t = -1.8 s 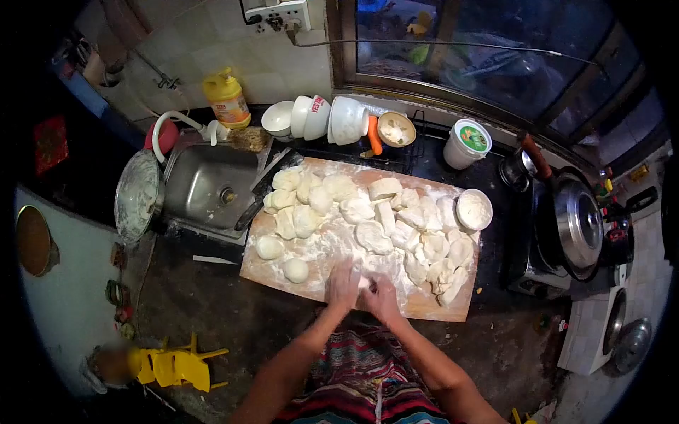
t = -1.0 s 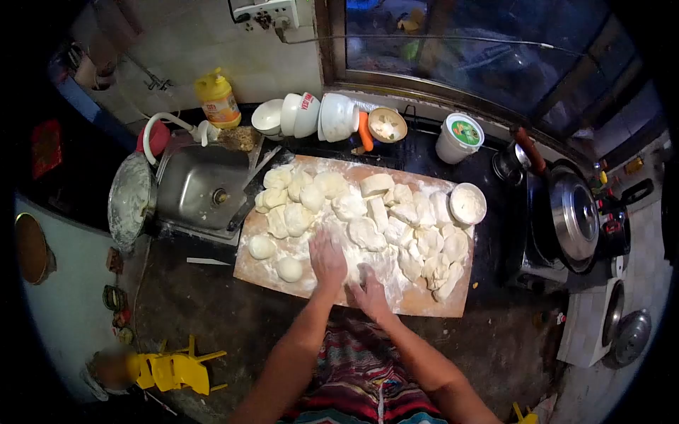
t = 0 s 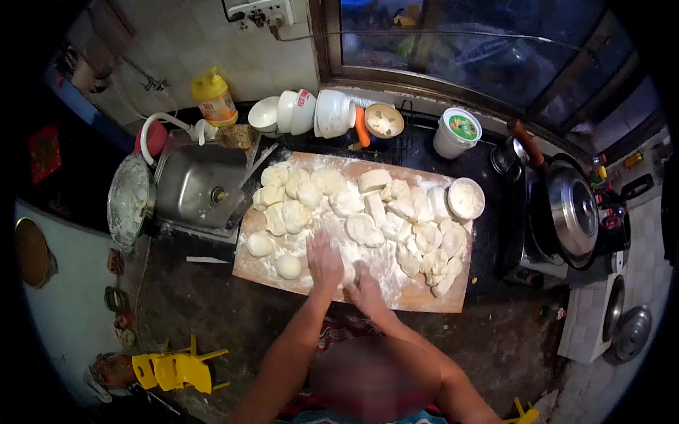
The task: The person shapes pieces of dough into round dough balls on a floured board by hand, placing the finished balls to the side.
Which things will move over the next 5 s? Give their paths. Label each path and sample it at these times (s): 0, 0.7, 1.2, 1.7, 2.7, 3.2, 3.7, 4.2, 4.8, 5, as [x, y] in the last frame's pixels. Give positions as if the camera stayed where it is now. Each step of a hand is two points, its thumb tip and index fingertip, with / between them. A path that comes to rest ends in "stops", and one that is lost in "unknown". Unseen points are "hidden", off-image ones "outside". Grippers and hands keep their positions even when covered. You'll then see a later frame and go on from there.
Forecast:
left hand: [337, 247]/[329, 236] [343, 257]/[338, 242] [340, 253]/[339, 242] [345, 258]/[343, 244] [343, 257]/[341, 244] [346, 257]/[342, 247] [349, 267]/[350, 259] [346, 263]/[347, 251] [346, 277]/[343, 264] [338, 248]/[331, 237]
right hand: [349, 282]/[355, 265] [343, 278]/[351, 265] [343, 279]/[351, 262] [344, 282]/[351, 264] [341, 284]/[351, 266] [340, 285]/[351, 268] [342, 285]/[350, 271] [342, 287]/[352, 267] [343, 301]/[347, 280] [343, 282]/[353, 262]

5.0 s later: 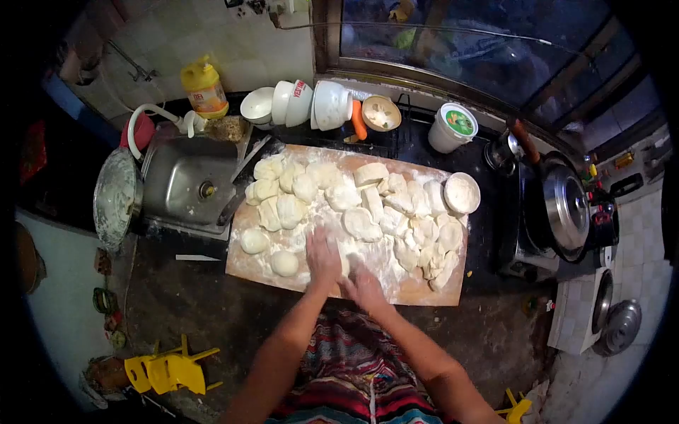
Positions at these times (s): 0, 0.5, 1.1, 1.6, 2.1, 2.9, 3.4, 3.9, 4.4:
white dough ball: [344, 266] [334, 269] [336, 263] [344, 275] [248, 270] [253, 257] stops
white dough piece: [290, 211] [290, 211] [290, 211] [290, 211] [290, 211] [287, 211] [346, 260] [355, 271] [357, 260]
left hand: [336, 244]/[328, 232] [331, 256]/[321, 241] [330, 268]/[324, 253] [356, 283]/[340, 266] [259, 272]/[241, 264] [246, 257]/[237, 247] [328, 258]/[325, 243] [353, 254]/[348, 255] [354, 244]/[348, 246]
right hand: [342, 279]/[352, 258] [339, 276]/[336, 257] [352, 261]/[351, 248] [358, 255]/[341, 243] [321, 262]/[326, 238] [287, 226]/[282, 202] [344, 260]/[347, 258] [348, 270]/[356, 259] [440, 266]/[444, 260]

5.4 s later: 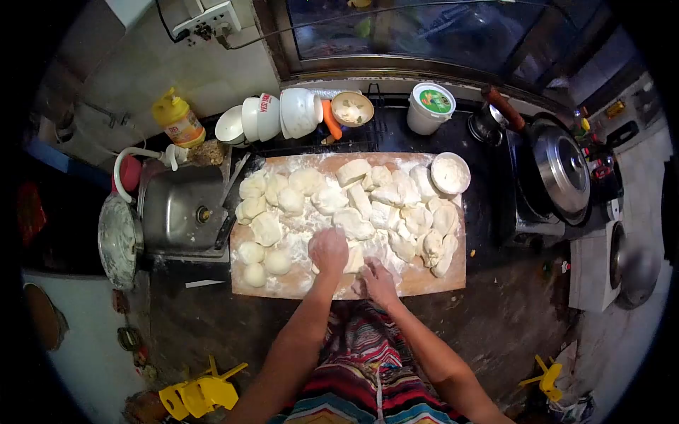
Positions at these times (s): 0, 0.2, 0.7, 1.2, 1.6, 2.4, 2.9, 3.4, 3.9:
white dough piece: [349, 258] [347, 261] [344, 266] [339, 257] [332, 257] [330, 261] [342, 260] [338, 259] [340, 266]
left hand: [339, 234]/[335, 239] [336, 252]/[334, 252] [330, 237]/[327, 241] [325, 231]/[318, 222] [283, 225]/[300, 226] [313, 236]/[313, 235] [330, 233]/[322, 219] [323, 229]/[314, 217] [328, 241]/[321, 228]
right hand: [361, 270]/[364, 262] [354, 277]/[360, 264] [346, 274]/[347, 263] [367, 276]/[368, 261] [452, 180]/[454, 168] [347, 266]/[349, 255] [344, 272]/[352, 258] [341, 273]/[346, 254] [343, 284]/[349, 268]

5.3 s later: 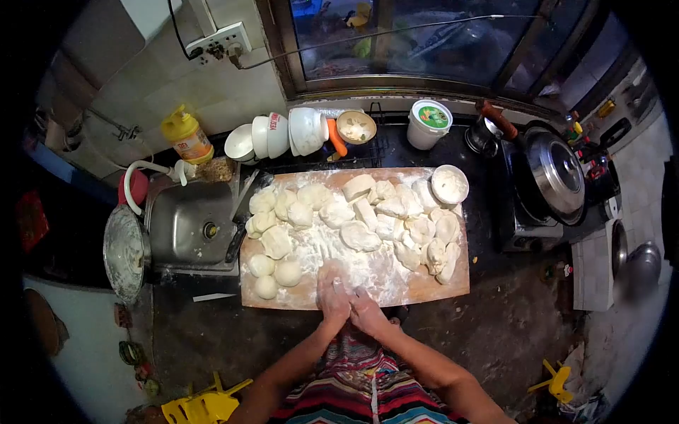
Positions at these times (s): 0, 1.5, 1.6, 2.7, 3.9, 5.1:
left hand: [341, 282]/[337, 271] [344, 291]/[341, 280] [342, 286]/[337, 274] [340, 259]/[331, 245] [346, 265]/[344, 253] [341, 285]/[336, 274]
right hand: [350, 310]/[344, 289] [347, 306]/[346, 289] [345, 307]/[346, 288] [343, 296]/[353, 277] [341, 290]/[351, 273] [341, 313]/[347, 295]

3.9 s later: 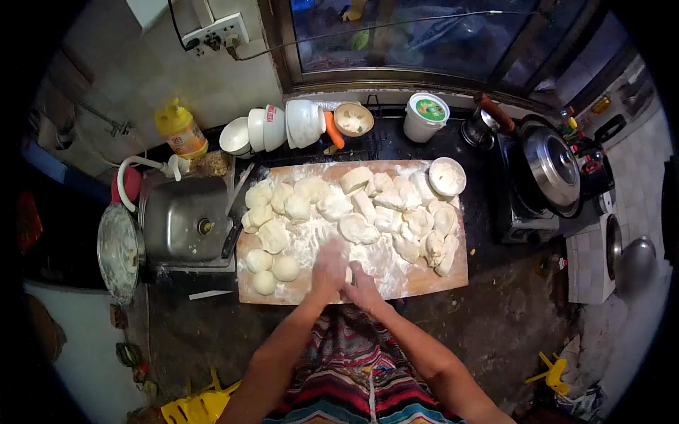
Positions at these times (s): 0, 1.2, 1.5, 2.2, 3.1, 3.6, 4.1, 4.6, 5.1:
white dough piece: [348, 275] [347, 277] [346, 277] hidden [364, 299] [339, 273] [344, 272] [335, 277] [326, 287]
left hand: [346, 259]/[343, 246] [340, 279]/[336, 267] [342, 257]/[339, 247] [337, 280]/[333, 269] [356, 285]/[353, 272] [322, 261]/[323, 250] [312, 262]/[316, 245] [339, 273]/[323, 263] [331, 287]/[320, 278]
right hand: [341, 284]/[350, 266] [341, 307]/[347, 289] [340, 287]/[349, 268] [340, 312]/[343, 290] [355, 307]/[360, 285] [359, 268]/[354, 256] [353, 268]/[339, 262] [339, 268]/[333, 261] [270, 244]/[270, 226]

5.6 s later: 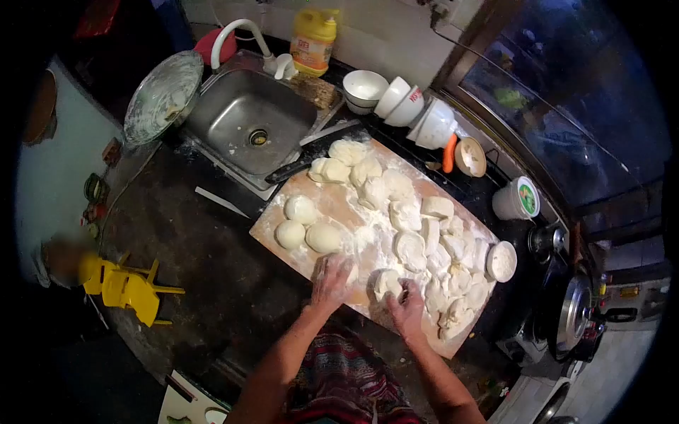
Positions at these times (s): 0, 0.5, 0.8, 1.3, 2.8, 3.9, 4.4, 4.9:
white dough piece: [387, 285] [396, 306] [400, 297] [394, 294] [392, 287] [391, 289] [387, 291] [388, 294]
left hand: [350, 277]/[349, 260] [403, 281]/[397, 279] [404, 284]/[397, 286] [404, 274]/[396, 274] [401, 260]/[391, 266] [407, 268]/[403, 271] [400, 266]/[394, 268] [399, 271]/[393, 271]
right hand: [390, 294]/[400, 281] [399, 311]/[409, 296] [408, 306]/[414, 290] [408, 303]/[411, 293] [460, 322]/[464, 313] [406, 305]/[411, 298] [401, 306]/[411, 294] [399, 314]/[407, 300]

